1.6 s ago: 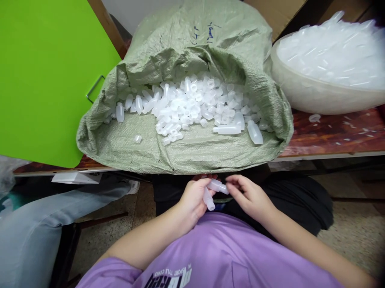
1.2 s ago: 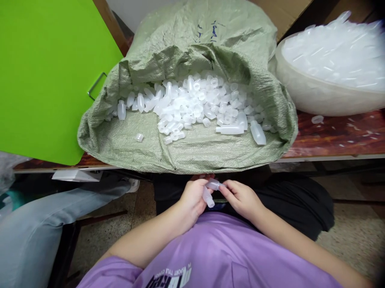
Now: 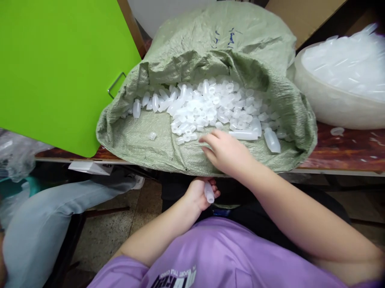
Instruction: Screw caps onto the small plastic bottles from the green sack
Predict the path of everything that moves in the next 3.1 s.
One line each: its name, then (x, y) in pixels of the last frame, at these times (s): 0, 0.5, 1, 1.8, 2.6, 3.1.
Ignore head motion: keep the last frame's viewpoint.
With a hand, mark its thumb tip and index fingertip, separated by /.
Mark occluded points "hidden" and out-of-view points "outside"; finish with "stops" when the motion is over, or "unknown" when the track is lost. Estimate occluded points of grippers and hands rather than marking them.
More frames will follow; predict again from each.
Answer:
small translucent plastic bottle: (209, 192) (206, 192) (210, 189) (225, 195) (228, 192) (229, 193)
small clear bottle cap: (203, 144) (207, 154) (216, 192) (234, 197) (238, 196) (239, 195)
left hand: (213, 177)/(211, 178) (206, 175)/(205, 175) (209, 169)/(211, 170) (221, 184)/(224, 200) (227, 184)/(226, 197) (226, 184)/(225, 197)
right hand: (204, 150)/(201, 146) (205, 161)/(207, 153) (223, 203)/(213, 199) (241, 205)/(234, 199) (238, 197)/(233, 192) (234, 198)/(232, 194)

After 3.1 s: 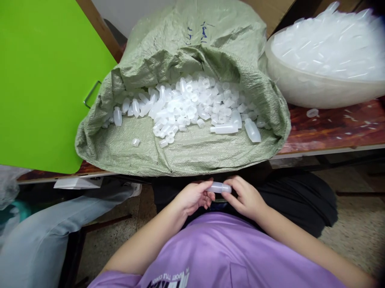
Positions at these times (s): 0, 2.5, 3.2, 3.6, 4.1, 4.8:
small translucent plastic bottle: hidden hidden (123, 126) (128, 127) (121, 129) (113, 132)
small translucent plastic bottle: (117, 116) (130, 110) (120, 119) (120, 126) (120, 135) (107, 134)
left hand: (214, 180)/(214, 193) (139, 116)/(126, 108) (133, 133)/(119, 116) (132, 133)/(122, 119) (129, 140)/(114, 125) (121, 138)/(108, 124)
right hand: (223, 192)/(222, 188) (199, 150)/(195, 145) (198, 152)/(196, 147) (198, 153)/(195, 147) (197, 153)/(195, 148) (198, 149)/(196, 139)

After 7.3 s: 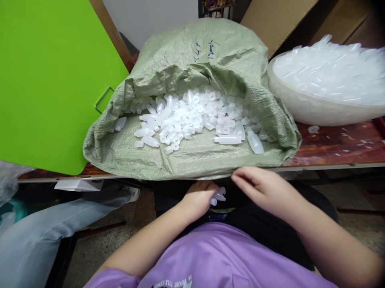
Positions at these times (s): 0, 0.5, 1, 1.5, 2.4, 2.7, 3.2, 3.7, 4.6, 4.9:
small translucent plastic bottle: (220, 197) (212, 192) (199, 205) (201, 205) (201, 209) (203, 202) (207, 203) (204, 201) (206, 198) (210, 200)
small translucent plastic bottle: (214, 201) (204, 197) (213, 204) (213, 199) (214, 210) (215, 196) (218, 197) (214, 195) hidden hidden
small clear bottle cap: hidden hidden hidden (220, 203) (222, 211) (224, 197) (225, 198) hidden hidden hidden
left hand: (212, 199)/(217, 192) (218, 204)/(214, 189) (212, 193)/(213, 195) (208, 187)/(213, 200) (216, 198)/(213, 210) (213, 187)/(213, 196) (217, 190)/(216, 194) (213, 188)/(211, 192) (207, 203)/(208, 199) (219, 207)/(217, 203)
right hand: (233, 179)/(232, 182) (218, 133)/(216, 129) unknown

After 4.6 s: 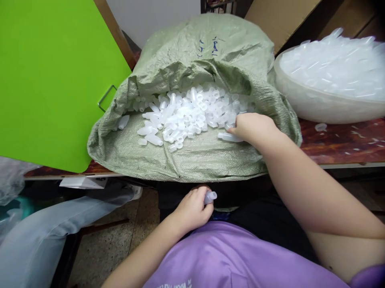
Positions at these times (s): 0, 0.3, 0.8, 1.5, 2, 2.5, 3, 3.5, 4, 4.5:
small translucent plastic bottle: (210, 197) (214, 198) (223, 210) (221, 213) (220, 203) (223, 210) hidden hidden hidden hidden
small translucent plastic bottle: (229, 137) (229, 137) (229, 137) (229, 137) (229, 137) (229, 137) (229, 137) (228, 133) (242, 155) (232, 171)
small translucent plastic bottle: (261, 140) (261, 140) (261, 140) (261, 140) (261, 140) (261, 140) (261, 140) (255, 136) (252, 159) (245, 164)
small clear bottle cap: (230, 126) (234, 123) (228, 199) (230, 207) (228, 202) (231, 210) hidden hidden hidden hidden
left hand: (211, 202)/(212, 197) (224, 206)/(221, 201) (240, 222)/(238, 216) (228, 227)/(224, 229) (226, 214)/(220, 214) (229, 223)/(223, 222) (221, 200)/(218, 178) (236, 147)/(236, 147) (237, 166)/(248, 159) (229, 188)/(234, 165)
right hand: (228, 130)/(237, 129) (228, 132)/(229, 125) (228, 203)/(220, 196) (230, 210)/(225, 214) (232, 208)/(228, 206) (223, 212)/(231, 215) (236, 192)/(235, 192) (254, 141)/(259, 136) (251, 158)/(245, 147) (240, 169)/(238, 158)

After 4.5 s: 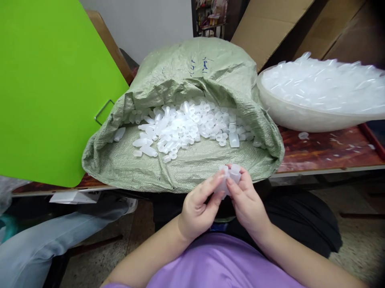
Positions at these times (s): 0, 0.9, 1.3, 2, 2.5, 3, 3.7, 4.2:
small translucent plastic bottle: (222, 181) (189, 192) (179, 198) (183, 195) (188, 197) (193, 216) (207, 221) (218, 229)
small translucent plastic bottle: (234, 174) (198, 189) (188, 193) (190, 187) (186, 185) (187, 200) (203, 205) (216, 215)
small translucent plastic bottle: (233, 137) (232, 135) (236, 141) (204, 182) (199, 186) (202, 200) (217, 206) (220, 209)
small clear bottle cap: hidden hidden hidden (218, 145) (218, 145) (221, 145) (226, 203) (227, 213)
left hand: (220, 198)/(223, 176) (209, 199)/(204, 182) (201, 203)/(197, 185) (206, 198)/(201, 174) (209, 201)/(201, 181) (207, 210)/(199, 199) (211, 220)/(207, 206) (214, 222)/(213, 212)
right hand: (230, 179)/(228, 168) (230, 142)/(231, 138) (236, 144)/(243, 134) (213, 192)/(207, 180) (215, 191)/(206, 188) (218, 148)/(221, 144) (234, 210)/(218, 204) (226, 209)/(225, 209)

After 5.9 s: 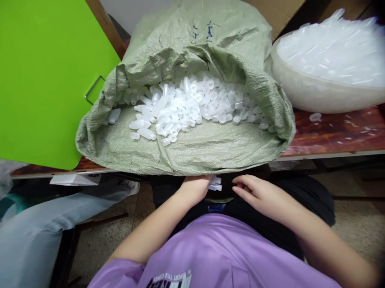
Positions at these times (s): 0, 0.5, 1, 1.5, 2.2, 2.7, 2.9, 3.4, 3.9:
small translucent plastic bottle: (215, 187) (212, 205) (216, 206) (217, 206) (220, 207) (218, 209) (217, 194) (212, 190) (210, 188)
small translucent plastic bottle: (215, 181) (213, 191) (215, 190) (218, 192) (221, 194) (219, 200) hidden hidden hidden
small clear bottle cap: (236, 119) (235, 121) (227, 188) (227, 192) (229, 195) (224, 200) hidden hidden hidden
small clear bottle cap: hidden hidden hidden hidden hidden hidden hidden (229, 117) (225, 187)
left hand: (209, 183)/(219, 176) (209, 207)/(219, 184) (215, 209)/(224, 190) (209, 204)/(221, 189) (210, 199)/(218, 189) (212, 199)/(213, 198) (210, 186)/(212, 181) (211, 194)/(209, 192) (208, 196)/(210, 194)
right hand: (234, 188)/(232, 185) (232, 125)/(234, 119) (237, 195)/(222, 193) (230, 191)/(226, 194) (231, 188)/(229, 201) (219, 189)/(225, 206) (222, 183)/(224, 190) (229, 124)/(228, 116) (224, 190)/(222, 185)

